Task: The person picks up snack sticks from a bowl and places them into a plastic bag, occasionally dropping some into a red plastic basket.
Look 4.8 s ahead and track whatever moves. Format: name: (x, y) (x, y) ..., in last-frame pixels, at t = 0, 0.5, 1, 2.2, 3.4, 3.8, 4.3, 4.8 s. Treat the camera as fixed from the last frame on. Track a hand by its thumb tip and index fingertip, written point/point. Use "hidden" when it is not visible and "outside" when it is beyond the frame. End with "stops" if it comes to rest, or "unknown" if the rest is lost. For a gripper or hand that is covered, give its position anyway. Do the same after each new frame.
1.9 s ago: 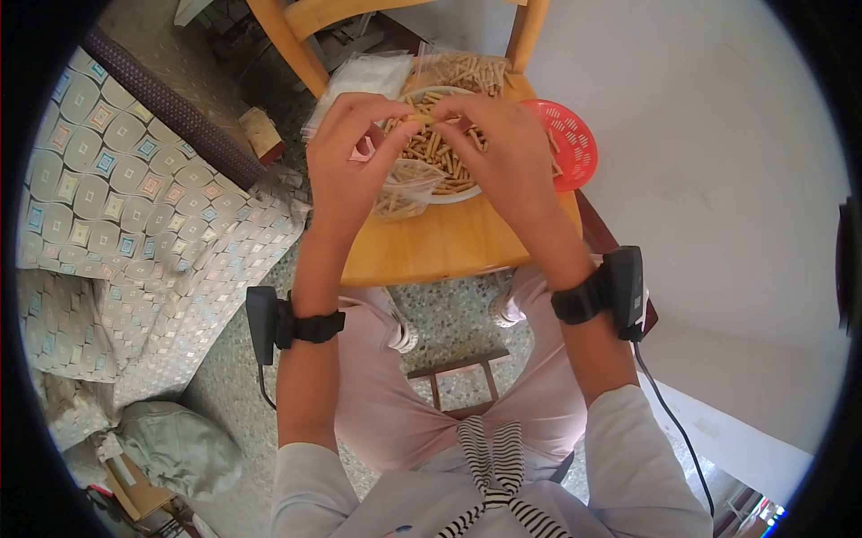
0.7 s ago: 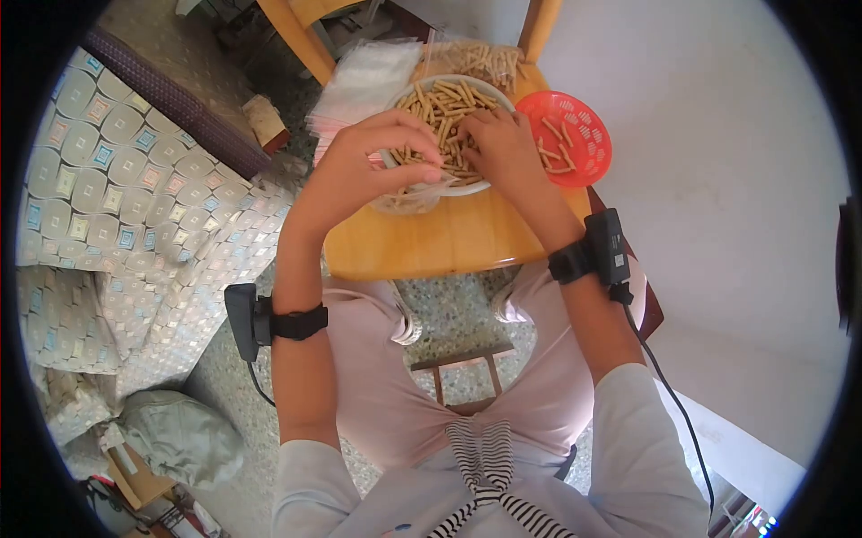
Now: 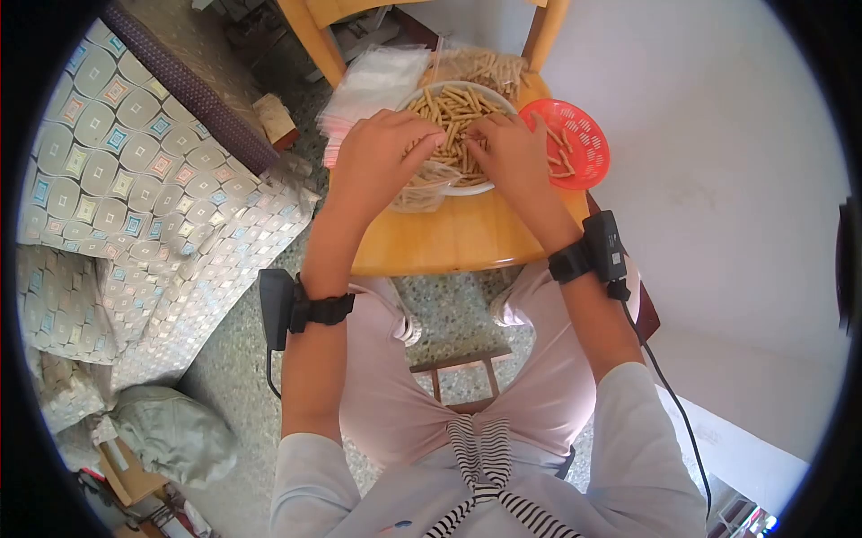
tan snack stick: hidden hidden hidden hidden hidden hidden (424, 109) (436, 123)
left hand: (440, 146)/(436, 138) (434, 115)/(429, 119) (428, 96)/(443, 99) (429, 130)/(428, 112) (419, 190)/(415, 174) (413, 182)/(405, 173) (417, 134)/(411, 112) (436, 139)/(428, 118)
right hand: (474, 142)/(477, 135) (450, 119)/(448, 107) (439, 139)/(436, 124) (431, 132)/(439, 111) (482, 158)/(466, 146) (469, 161)/(465, 152) (436, 124)/(438, 110) (434, 134)/(444, 120)

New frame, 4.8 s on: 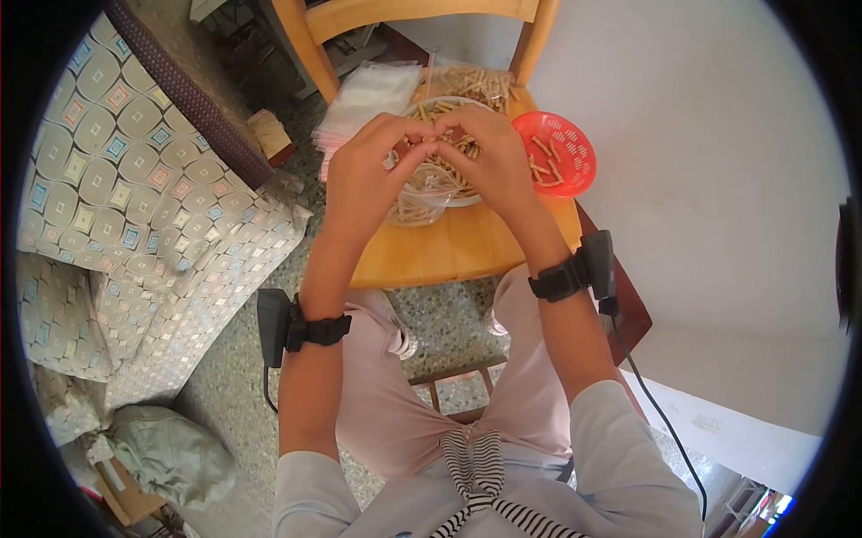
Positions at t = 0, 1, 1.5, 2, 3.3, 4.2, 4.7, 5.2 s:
tan snack stick: (435, 137) (437, 131) (439, 119) (439, 130) hidden hidden hidden hidden
tan snack stick: hidden hidden hidden hidden hidden hidden (421, 136) (438, 145)
left hand: (436, 153)/(428, 133) (433, 144)/(423, 127) (438, 146)/(432, 120) (434, 141)/(433, 127) (394, 172)/(414, 162) (405, 169)/(414, 161) (417, 153)/(416, 125) (428, 157)/(432, 143)
right hand: (433, 147)/(443, 134) (437, 140)/(437, 126) (449, 124)/(448, 100) (434, 143)/(435, 125) (481, 178)/(467, 168) (468, 181)/(464, 173) (421, 149)/(423, 134) (430, 142)/(431, 128)

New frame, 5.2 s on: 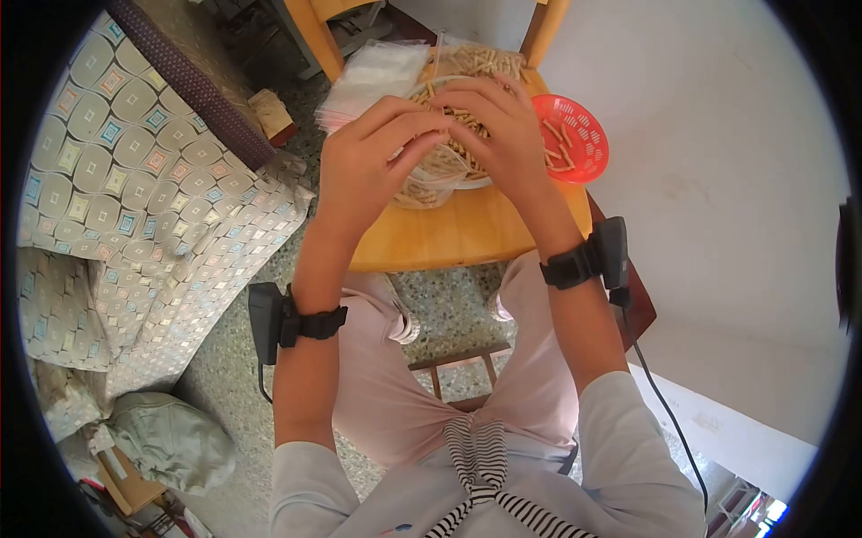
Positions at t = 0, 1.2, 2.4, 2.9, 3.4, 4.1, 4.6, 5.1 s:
tan snack stick: hidden hidden (440, 118) (451, 124) (429, 109) (442, 112) (442, 139) hidden
left hand: (438, 136)/(442, 122) (410, 169)/(417, 156) (434, 134)/(429, 117) (441, 141)/(440, 123) (419, 116)/(414, 105) (423, 125)/(418, 107) (425, 148)/(429, 133) (426, 175)/(427, 167)
right hand: (439, 121)/(441, 106) (482, 135)/(478, 119) (435, 128)/(438, 115) (445, 125)/(432, 106) (441, 126)/(435, 104) (443, 124)/(447, 112) (467, 118)/(467, 107) (461, 147)/(459, 118)

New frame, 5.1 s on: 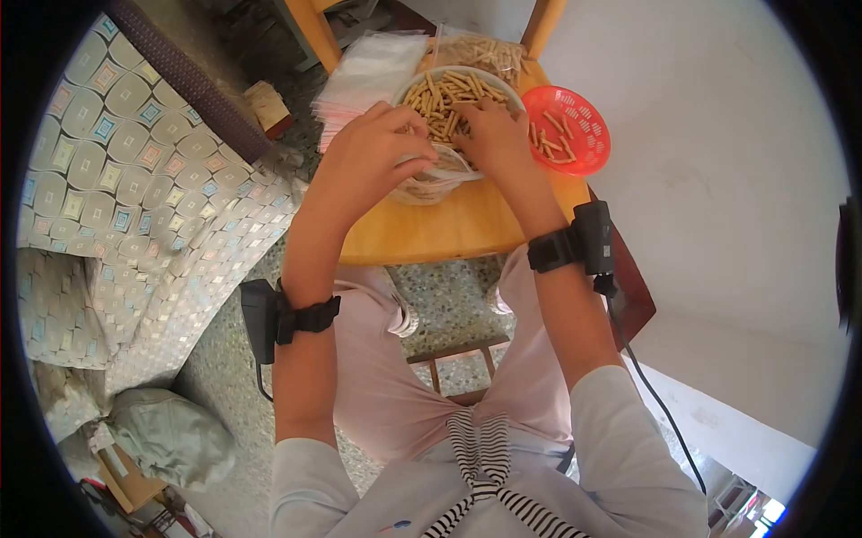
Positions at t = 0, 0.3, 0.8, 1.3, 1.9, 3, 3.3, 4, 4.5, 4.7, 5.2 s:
tan snack stick: hidden hidden (432, 85) (418, 112) (432, 100) (435, 91) (447, 103) hidden hidden hidden hidden
left hand: (425, 166)/(426, 157) (425, 156)/(425, 150) (416, 105)/(418, 76) (418, 116)/(426, 99) (426, 112)/(428, 95) (439, 109)/(434, 89) (444, 117)/(445, 100) (441, 180)/(437, 168) (475, 170)/(444, 168) (468, 141)/(442, 147) (444, 127)/(435, 118)
right hand: (460, 138)/(458, 108) (454, 130)/(451, 118) (444, 99)/(446, 82) (422, 124)/(426, 102) (436, 114)/(438, 100) (431, 126)/(417, 112) (436, 119)/(430, 101) (468, 154)/(469, 130) (464, 149)/(467, 137) (462, 145)/(461, 137) (458, 118)/(458, 111)

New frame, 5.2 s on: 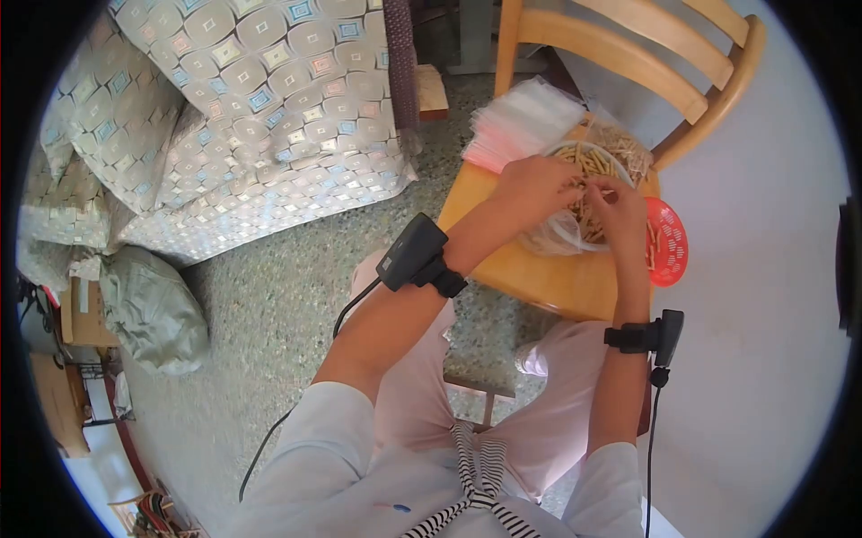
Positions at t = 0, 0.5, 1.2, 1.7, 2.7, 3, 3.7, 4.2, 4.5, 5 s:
open clear plastic bag of snack sticks: (554, 234) (554, 234) (554, 234) (558, 228) (551, 203) (546, 199) (564, 223) stops
left hand: (582, 195)/(576, 184) (578, 190)/(583, 176) (575, 179)/(584, 169) (565, 207)/(574, 198) (532, 184)/(543, 174) (520, 167)/(531, 159) (547, 190)/(583, 172) (557, 194)/(587, 171) (573, 194)/(590, 158) (571, 184)/(568, 169)
right hand: (589, 192)/(590, 186) (589, 190)/(593, 176) (569, 181)/(578, 172) (563, 230)/(563, 224) (586, 183)/(575, 168) (595, 211)/(597, 185) (576, 232)/(588, 211) (573, 219)/(574, 213) (567, 201)/(572, 189) (576, 186)/(579, 172)

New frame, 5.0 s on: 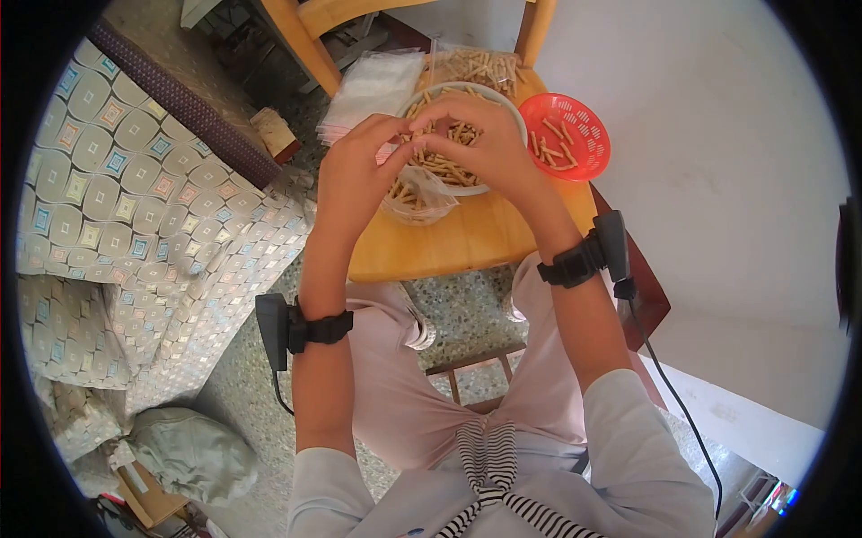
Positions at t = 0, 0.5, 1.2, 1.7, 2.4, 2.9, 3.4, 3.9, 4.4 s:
tan snack stick: hidden hidden hidden hidden hidden (471, 142) (432, 121) (425, 111) (409, 108)
left hand: (419, 145)/(410, 132) (412, 136)/(408, 117) (417, 141)/(410, 126) (405, 138)/(402, 122) (406, 184)/(410, 176) (426, 184)/(428, 156) (426, 144)/(421, 129) (425, 128)/(421, 111) (410, 122)/(404, 109)
right hand: (420, 147)/(416, 130) (424, 138)/(428, 121) (419, 141)/(420, 127) (417, 144)/(412, 130) (466, 175)/(470, 168) (475, 155)/(470, 139) (450, 112)/(443, 90) (435, 114)/(417, 97) (422, 134)/(412, 124)

